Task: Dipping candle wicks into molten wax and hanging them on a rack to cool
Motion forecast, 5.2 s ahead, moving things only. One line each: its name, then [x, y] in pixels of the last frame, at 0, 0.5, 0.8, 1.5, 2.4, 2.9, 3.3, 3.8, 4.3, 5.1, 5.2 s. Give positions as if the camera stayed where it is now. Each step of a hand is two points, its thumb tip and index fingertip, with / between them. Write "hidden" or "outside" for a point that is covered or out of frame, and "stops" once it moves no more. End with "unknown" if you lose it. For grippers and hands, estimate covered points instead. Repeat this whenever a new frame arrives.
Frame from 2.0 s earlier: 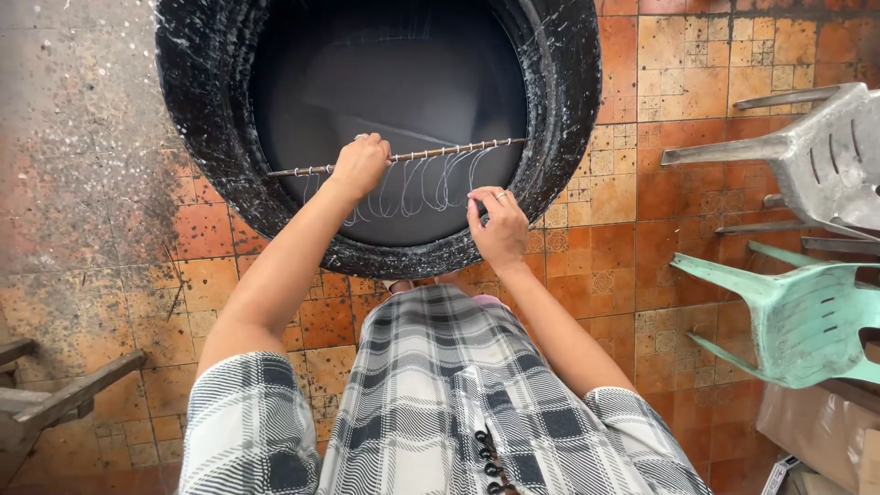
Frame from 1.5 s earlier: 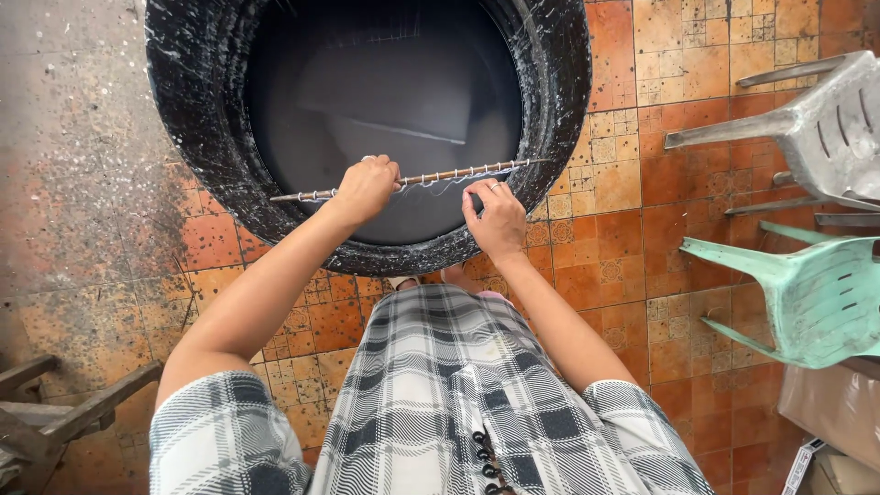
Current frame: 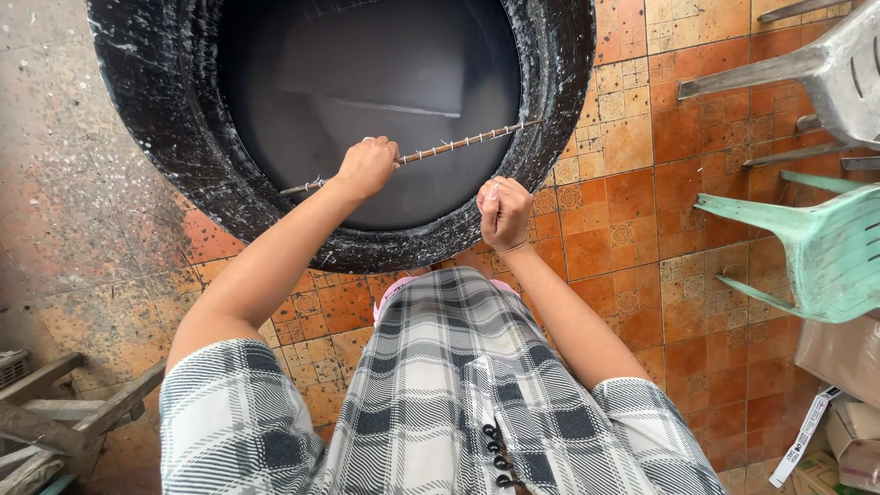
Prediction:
wooden rod with white candle wicks: [411, 158] [403, 150] [414, 153] [406, 136] [415, 137] [415, 144] [409, 156] [412, 141] [411, 148] [409, 139] [407, 137]
left hand: [394, 168]/[388, 162] [387, 161]/[380, 152] [398, 164]/[392, 156] [390, 148]/[384, 139] [399, 148]/[394, 141] [397, 156]/[392, 150] [396, 165]/[389, 159] [398, 150]/[392, 146] [396, 157]/[390, 153] [392, 148]/[386, 144] [391, 145]/[384, 142]

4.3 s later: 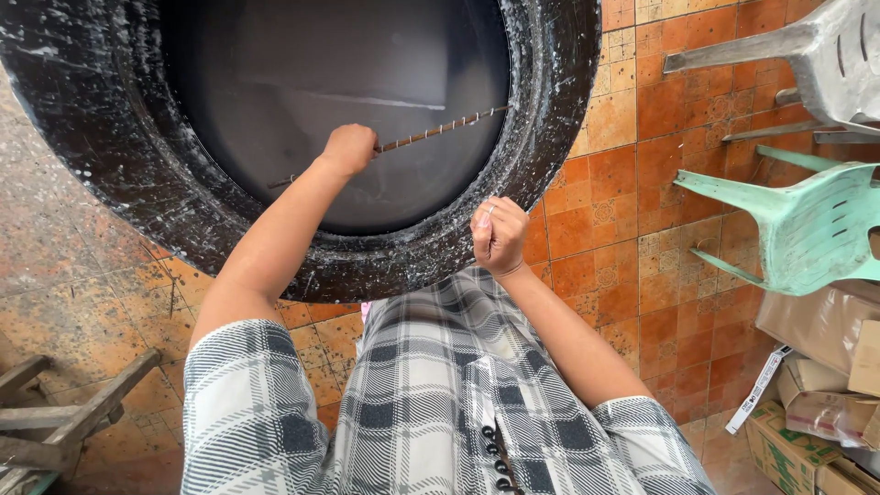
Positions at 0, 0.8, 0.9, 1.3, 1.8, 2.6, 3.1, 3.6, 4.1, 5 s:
wooden rod with white candle wicks: [390, 146] [388, 133] [385, 130] [378, 132] [377, 130] [370, 141] [342, 128] [320, 115] [359, 178] [345, 249]
left hand: [375, 156]/[368, 151] [370, 143]/[363, 140] [368, 140]/[361, 137] [362, 139]/[356, 135] [361, 139]/[351, 133] [355, 150]/[349, 141] [315, 131]/[312, 133] [295, 95]/[295, 94] [140, 319]/[85, 292] outside/[51, 367]
right hand: [485, 216]/[478, 239] [483, 214]/[478, 236] [482, 214]/[478, 235] [482, 213]/[477, 237] [482, 214]/[477, 236] [482, 230]/[476, 247] [422, 185]/[425, 131] [394, 131]/[386, 115] [435, 166]/[421, 151] [440, 208]/[418, 193]

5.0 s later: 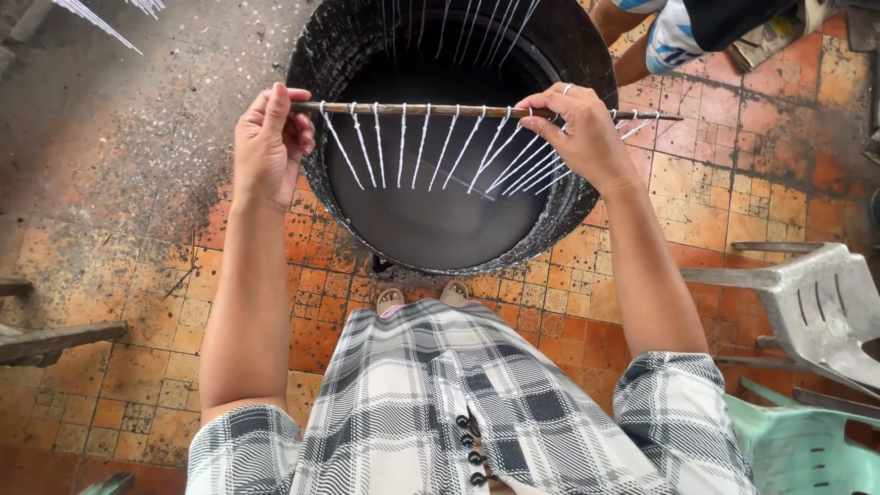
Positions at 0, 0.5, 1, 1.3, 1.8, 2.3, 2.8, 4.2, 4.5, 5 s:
wooden rod with white candle wicks: [474, 111] [481, 99] [477, 91] [480, 76] [476, 59] [469, 65] [462, 51] [464, 63] [453, 90] [465, 113]
left hand: [284, 88]/[303, 100] [270, 77]/[293, 89] [250, 73]/[277, 87] [229, 62]/[260, 78] [219, 57]/[247, 71] [220, 66]/[249, 81] [186, 62]/[218, 77] [203, 68]/[233, 81] [233, 79]/[261, 91] [271, 98]/[293, 109]
right hand: [523, 124]/[517, 109] [620, 126]/[612, 114] [515, 173]/[508, 147] [497, 181]/[491, 160] [467, 253]/[484, 274] [482, 153]/[483, 115] [460, 192]/[448, 164] [464, 246]/[473, 276] [637, 144]/[643, 147] [640, 115]/[657, 102]

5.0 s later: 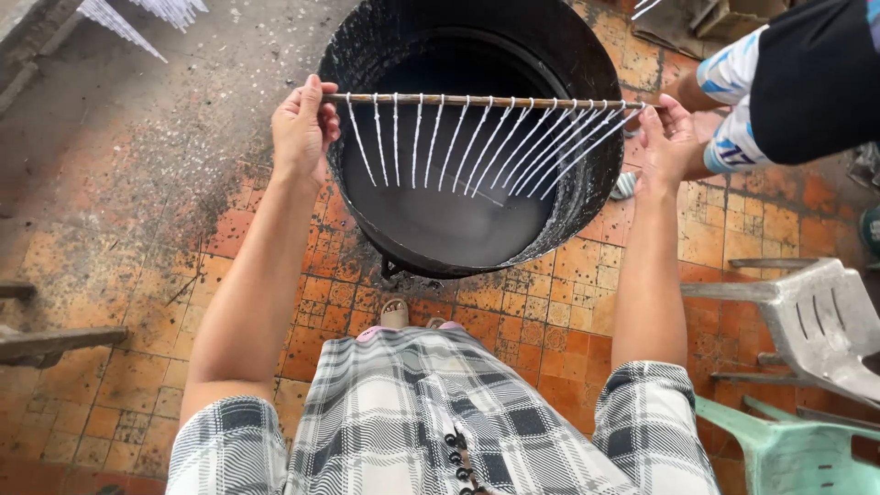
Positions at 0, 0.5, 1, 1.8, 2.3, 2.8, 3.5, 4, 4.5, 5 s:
wooden rod with white candle wicks: [488, 102] [501, 111] [503, 116] [498, 111] [491, 107] [488, 104] [497, 87] [505, 69] [501, 81] [497, 101]
left hand: [315, 79]/[333, 90] [333, 93]/[346, 105] [332, 103]/[347, 115] [316, 102]/[331, 112] [311, 100]/[327, 111] [306, 100]/[322, 110] [286, 86]/[307, 99] [278, 77]/[299, 88] [283, 88]/[305, 97] [291, 104]/[311, 112]
right hand: [646, 110]/[661, 98] [675, 109]/[676, 107] [589, 129]/[593, 95] [595, 141]/[592, 97] [614, 136]/[647, 91] [627, 140]/[627, 116] [534, 180]/[525, 160] [512, 222]/[512, 231] [536, 172]/[529, 168] [582, 127]/[564, 90]

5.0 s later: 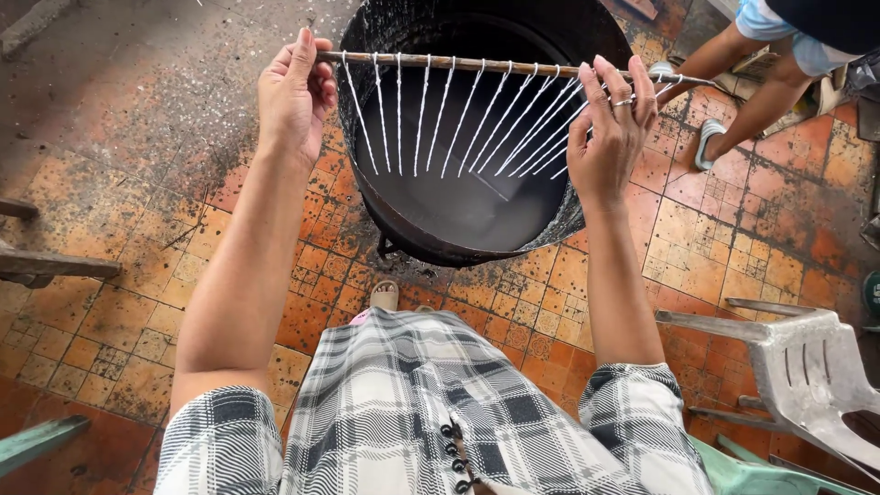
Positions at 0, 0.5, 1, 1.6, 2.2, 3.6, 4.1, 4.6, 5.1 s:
wooden rod with white candle wicks: [513, 67] [509, 76] [509, 81] [505, 98] [517, 94] hidden hidden outside outside
left hand: [308, 34]/[327, 47] [308, 41]/[328, 54] [314, 46]/[332, 58] [327, 57]/[344, 71] [327, 50]/[345, 65] unknown
right hand: [594, 108]/[581, 65] [570, 112]/[566, 66] [558, 119]/[561, 71] [561, 133]/[560, 88] [708, 112]/[703, 100] unknown

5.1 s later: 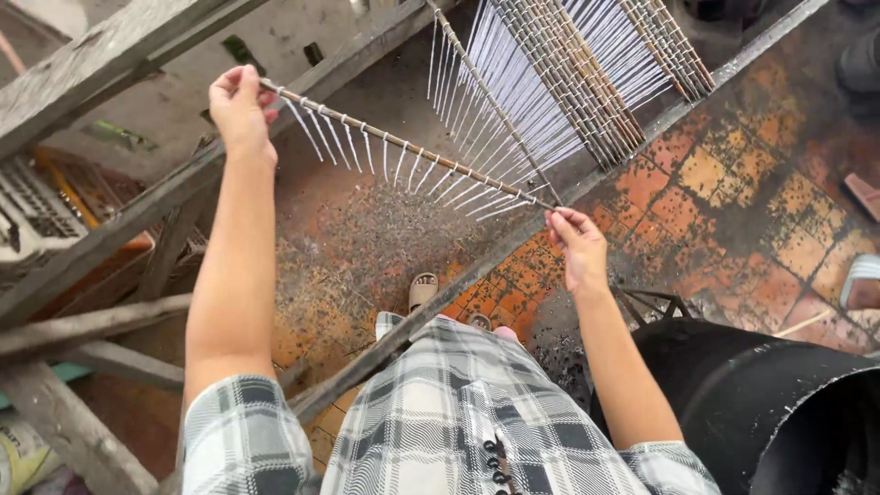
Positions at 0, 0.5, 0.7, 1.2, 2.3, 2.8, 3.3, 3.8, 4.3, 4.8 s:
wooden rod with white candle wicks: [408, 147] [449, 127] [460, 126] [468, 126] [475, 135] stops
left hand: [251, 71]/[246, 74] [353, 8]/[369, 17] [373, 7]/[389, 13] [386, 9]/[404, 9] [396, 179]/[399, 177] [698, 450]/[705, 453] outside outside outside outside
right hand: [552, 222]/[557, 214] [543, 228]/[544, 227] [544, 225]/[546, 224] [543, 218]/[545, 215] [586, 277]/[593, 285] [715, 469]/[689, 448] outside outside outside outside

